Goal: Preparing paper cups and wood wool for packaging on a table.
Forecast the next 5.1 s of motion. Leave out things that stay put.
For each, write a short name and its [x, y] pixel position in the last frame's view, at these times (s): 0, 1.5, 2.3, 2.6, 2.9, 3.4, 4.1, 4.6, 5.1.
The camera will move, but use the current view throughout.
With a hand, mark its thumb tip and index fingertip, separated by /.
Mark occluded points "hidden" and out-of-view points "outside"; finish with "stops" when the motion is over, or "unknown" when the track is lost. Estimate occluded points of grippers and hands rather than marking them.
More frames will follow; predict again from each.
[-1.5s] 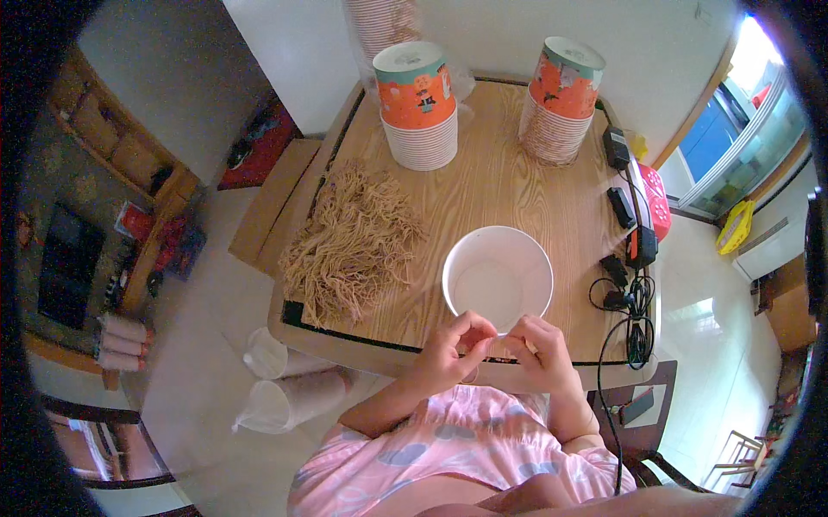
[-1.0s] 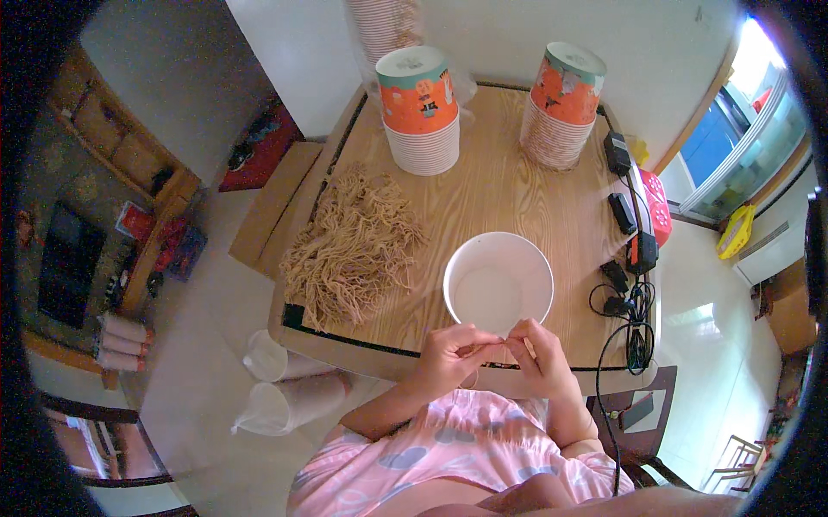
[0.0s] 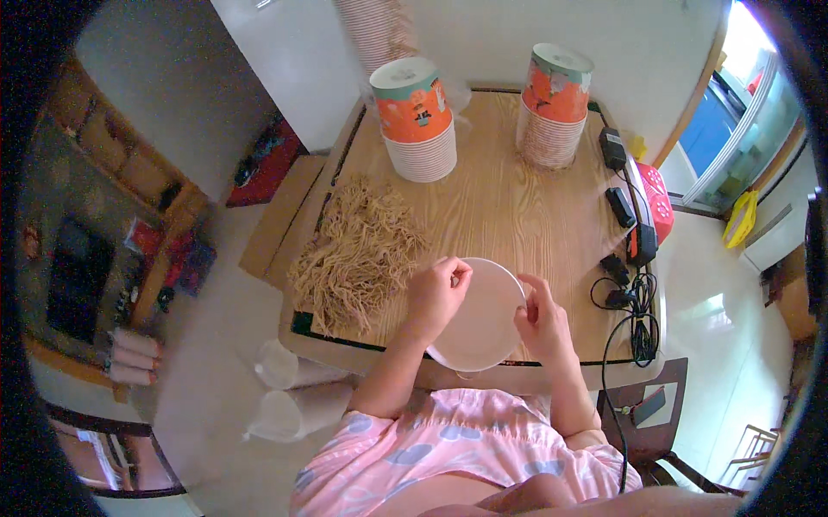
left hand: [468, 270]/[464, 271] [479, 275]/[473, 275] stops
right hand: [522, 310]/[523, 280] [514, 322]/[516, 292] [513, 323]/[514, 294] stops

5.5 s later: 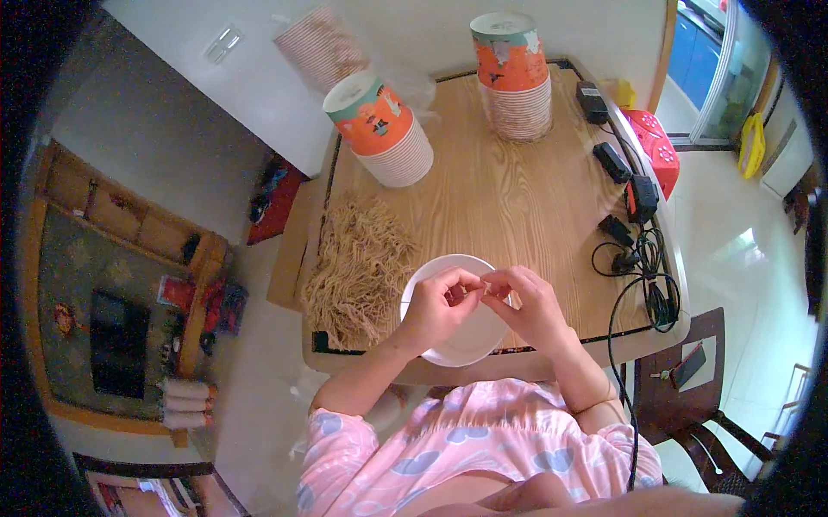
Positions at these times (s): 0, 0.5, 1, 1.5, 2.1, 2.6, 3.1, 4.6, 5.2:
left hand: [480, 292]/[480, 287] [479, 294]/[478, 290] [478, 293]/[477, 289] [462, 269]/[456, 268] [462, 270]/[456, 269] [462, 268]/[455, 269] [464, 269]/[457, 270] [465, 267]/[459, 264] [467, 267]/[463, 262]
right hand: [488, 299]/[490, 282] [492, 298]/[494, 293] [492, 294]/[495, 287] [499, 284]/[501, 269] [499, 289]/[497, 269] [498, 290]/[497, 268] [501, 285]/[497, 269] [472, 251]/[466, 256] [476, 242]/[472, 249]

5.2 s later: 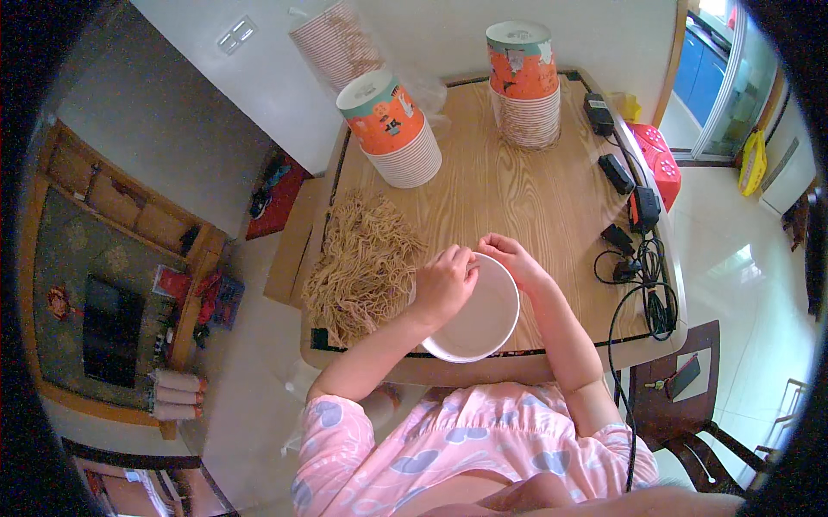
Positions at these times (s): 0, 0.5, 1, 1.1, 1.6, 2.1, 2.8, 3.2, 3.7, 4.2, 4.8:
large paper cup with white interior: [472, 310] [471, 308] [467, 326] [474, 330] [492, 333] [497, 349] [506, 350] [508, 356] [508, 352] [510, 349] [507, 342]
tan twine handle string: hidden [481, 249] [475, 263] [477, 265] [492, 266] [499, 273] [504, 278] [509, 278] [505, 275] [507, 272] [499, 277]
left hand: [472, 269]/[469, 263] [470, 259]/[465, 254] [477, 260]/[474, 257] [477, 260]/[473, 262] [495, 267]/[491, 272] [499, 272]/[497, 278] [496, 275]/[494, 281] [509, 281]/[504, 279] [501, 275]/[497, 277] [503, 275]/[498, 277] [487, 284]/[483, 276]
right hand: [481, 245]/[478, 252] [494, 230]/[490, 236] [496, 229]/[495, 220] [493, 245]/[490, 229] [502, 263]/[489, 246] [505, 274]/[501, 265] [512, 267]/[516, 271] [512, 271]/[518, 275] [511, 269]/[517, 271] [514, 268]/[517, 267] [508, 268]/[509, 269]

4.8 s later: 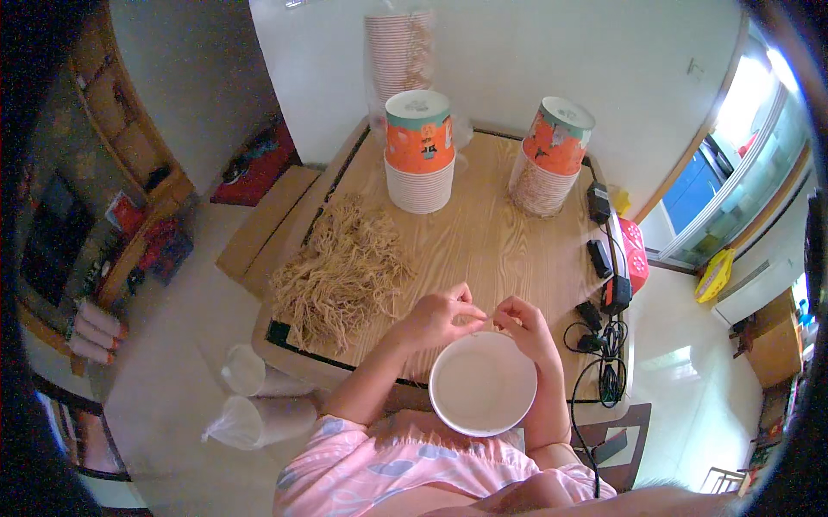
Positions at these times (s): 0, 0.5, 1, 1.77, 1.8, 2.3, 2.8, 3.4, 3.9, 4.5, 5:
large paper cup with white interior: [483, 383] [478, 378] [474, 376] [474, 377] [474, 377] [475, 374] stops
left hand: [479, 325]/[476, 318] [479, 320]/[473, 314] [485, 319]/[490, 313] [483, 319]/[487, 313] [484, 319]/[487, 313] [492, 311]/[492, 305] [488, 301]/[480, 303] [488, 299]/[480, 302] [490, 300]/[482, 303] [487, 301]/[479, 305] [485, 294]/[481, 299]

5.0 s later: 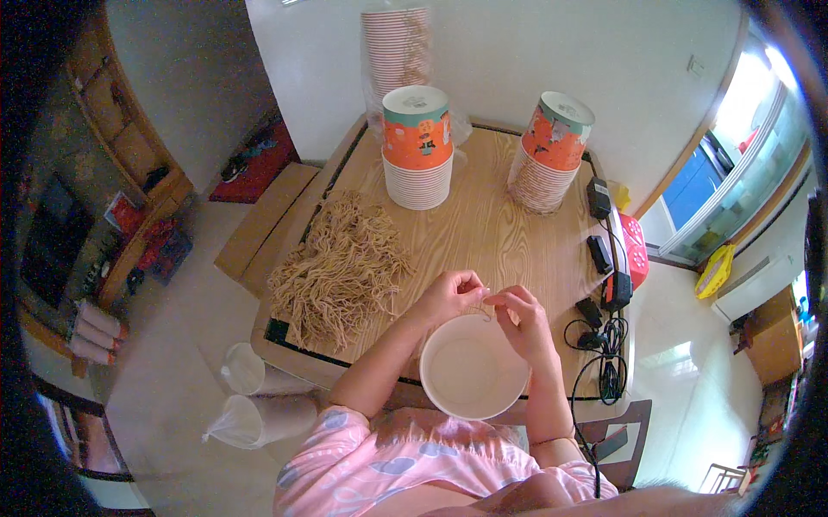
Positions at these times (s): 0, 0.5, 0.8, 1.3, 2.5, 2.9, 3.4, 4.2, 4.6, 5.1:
right hand: [501, 309]/[493, 299] [499, 320]/[489, 314] [495, 320]/[488, 312] [491, 321]/[487, 310] [507, 305]/[500, 301] [497, 307]/[495, 300] [487, 309]/[488, 301] [495, 300]/[495, 299] [498, 297]/[501, 295] [503, 295]/[507, 290]

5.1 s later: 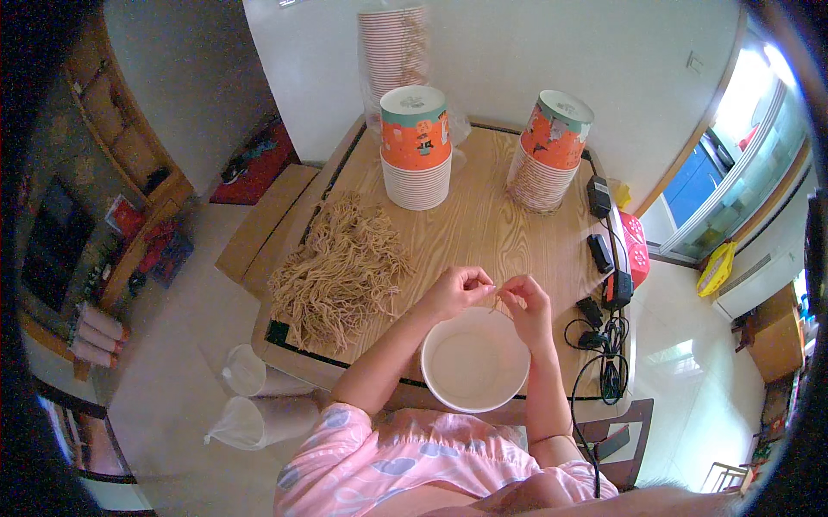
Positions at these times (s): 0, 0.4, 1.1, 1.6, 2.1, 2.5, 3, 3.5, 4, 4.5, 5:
large paper cup with white interior: [475, 359] [477, 352] [470, 373] [468, 379] [469, 374] [468, 375] [468, 376] [468, 375] stops
tan twine handle string: [497, 299] [498, 294] [496, 317] [493, 322] [493, 321] [492, 319] stops
left hand: [491, 289]/[488, 291] [494, 287]/[489, 289] [494, 306]/[493, 307] [492, 312]/[490, 315] [489, 309]/[485, 310] [493, 307]/[490, 308] [495, 308]/[490, 309] [493, 308]/[490, 309] stops
right hand: [501, 295]/[505, 290] [504, 289]/[508, 285] [505, 307]/[503, 303] [499, 314]/[498, 310] [500, 314]/[501, 310] [500, 314]/[501, 308] [501, 311]/[499, 305] stops

